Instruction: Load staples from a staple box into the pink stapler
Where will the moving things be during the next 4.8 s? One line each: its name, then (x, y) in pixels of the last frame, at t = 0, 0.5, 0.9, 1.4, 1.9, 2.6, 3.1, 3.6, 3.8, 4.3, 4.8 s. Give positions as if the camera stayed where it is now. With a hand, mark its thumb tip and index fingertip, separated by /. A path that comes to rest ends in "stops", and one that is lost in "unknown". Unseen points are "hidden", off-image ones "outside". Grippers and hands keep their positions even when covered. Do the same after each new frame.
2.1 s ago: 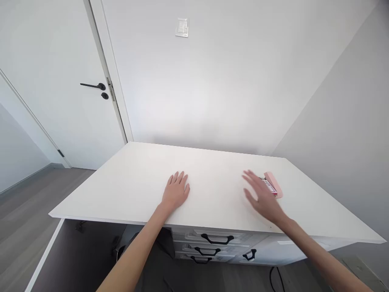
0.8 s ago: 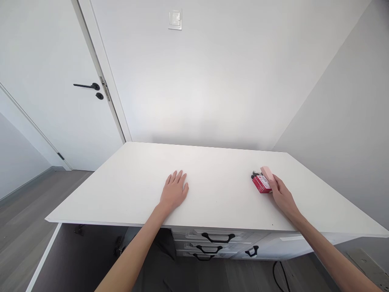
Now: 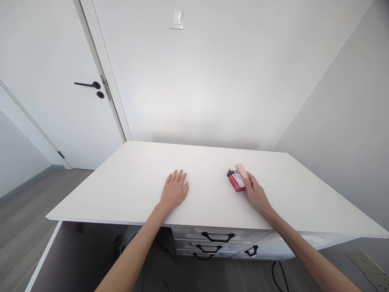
pink stapler: (243, 174) (215, 174) (211, 174) (201, 172) (201, 174) stops
red and white staple box: (238, 181) (209, 182) (205, 182) (196, 181) (178, 180) (168, 177) (177, 189) (177, 190) (177, 191) (177, 191) hidden
red and white staple box: hidden hidden hidden hidden (204, 204) (204, 204) (198, 203) (183, 193) (176, 187) (165, 191) (168, 191)
red and white staple box: hidden hidden hidden hidden (194, 187) (194, 187) (194, 187) (194, 187) (194, 187) (193, 190) (186, 190)
black binder clips: (230, 173) (199, 173) (199, 173) (192, 172) (189, 174) stops
left hand: (186, 183)/(187, 175) (186, 183)/(188, 176) (198, 191)/(198, 175) (198, 191)/(193, 171) (181, 187)/(169, 169) (165, 178)/(167, 173) (182, 195)/(181, 182) (179, 193)/(181, 184) (177, 190)/(175, 184) (159, 183)/(163, 189) (181, 194)/(180, 180)
right hand: (245, 177)/(245, 172) (220, 180)/(219, 173) (215, 181)/(210, 173) (208, 180)/(202, 173) (209, 180)/(207, 174) (213, 194)/(210, 192) (200, 207)/(202, 205) (187, 198)/(188, 194) (189, 197)/(188, 190) (195, 194)/(195, 187) (190, 195)/(187, 186)

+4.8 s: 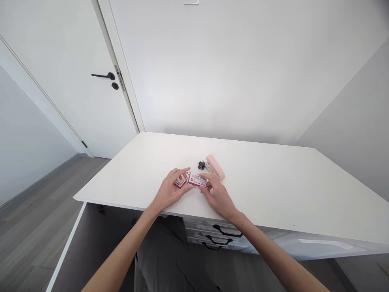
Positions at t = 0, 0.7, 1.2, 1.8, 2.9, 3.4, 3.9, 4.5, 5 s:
pink stapler: (215, 167) (215, 167) (215, 167) (215, 167) (215, 167) (215, 167) (215, 167) (216, 166) (224, 190)
red and white staple box: hidden hidden hidden hidden (187, 174) (178, 167) (171, 169) (191, 176) (192, 176)
red and white staple box: (198, 180) (192, 178) (195, 180) (200, 178) (205, 178) stops
left hand: (193, 184)/(192, 170) (192, 185)/(188, 174) (193, 187)/(190, 172) (188, 179)/(188, 175) (190, 180)/(181, 163) (175, 170)/(172, 165) (177, 175)/(164, 162) (197, 182)/(191, 167) (219, 195)/(217, 194)
right hand: (202, 186)/(199, 176) (202, 185)/(204, 178) (204, 183)/(206, 175) (210, 180)/(207, 172) (211, 193)/(207, 180) (207, 194)/(202, 188) (206, 193)/(201, 188) (218, 169)/(218, 166) (225, 195)/(222, 189)

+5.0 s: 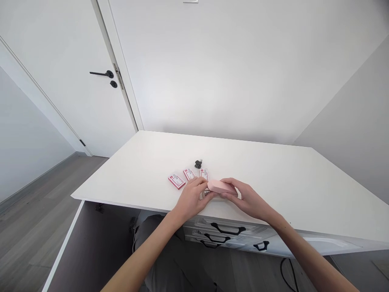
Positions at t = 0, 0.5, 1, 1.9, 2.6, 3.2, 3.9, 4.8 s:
pink stapler: (221, 188) (224, 189) (234, 188) (227, 193) (227, 193) (230, 189) (229, 189) (227, 183)
small strip of staples: hidden hidden hidden hidden hidden hidden (224, 183) (215, 175)
left hand: (217, 193)/(215, 192) (221, 199)/(219, 198) (222, 195)/(226, 195) (224, 189)/(225, 190) (229, 193)/(226, 189) (228, 188)/(219, 175) (226, 188)/(220, 178) (215, 183)/(213, 177)
right hand: (223, 193)/(219, 187) (226, 188)/(222, 185) (237, 192)/(230, 183) (234, 193)/(227, 190) (234, 192)/(226, 190) (234, 190)/(228, 188) (233, 188)/(227, 186) (230, 185)/(225, 181)

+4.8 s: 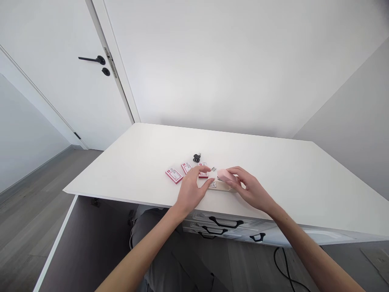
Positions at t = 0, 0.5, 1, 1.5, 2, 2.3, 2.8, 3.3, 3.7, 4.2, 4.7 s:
pink stapler: (226, 178) (238, 172) (222, 154) (213, 152) stops
red and white staple box: (174, 174) (174, 174) (174, 174) (175, 176) (175, 186) (185, 183) (190, 183) (194, 188) (189, 188) (191, 190) (186, 190)
small strip of staples: (213, 170) (213, 170) (213, 170) (213, 170) (218, 171) (200, 184) (204, 181) (206, 180) (183, 182) hidden hidden
left hand: (213, 178)/(210, 172) (199, 180)/(203, 176) (194, 178)/(196, 174) (182, 179)/(177, 164) (177, 191)/(174, 181) (186, 189)/(182, 179) (193, 189)/(188, 178) (196, 192)/(191, 175) (180, 181)/(180, 172) (182, 183)/(183, 176) (189, 192)/(189, 181)
right hand: (228, 180)/(223, 176) (239, 172)/(240, 174) (222, 152)/(224, 158) (222, 174)/(215, 168) (219, 173)/(217, 172) (205, 187)/(205, 184) (210, 186)/(210, 182) (207, 181)/(207, 179) (186, 185)/(182, 182) (200, 195)/(197, 187) (196, 194)/(194, 185)

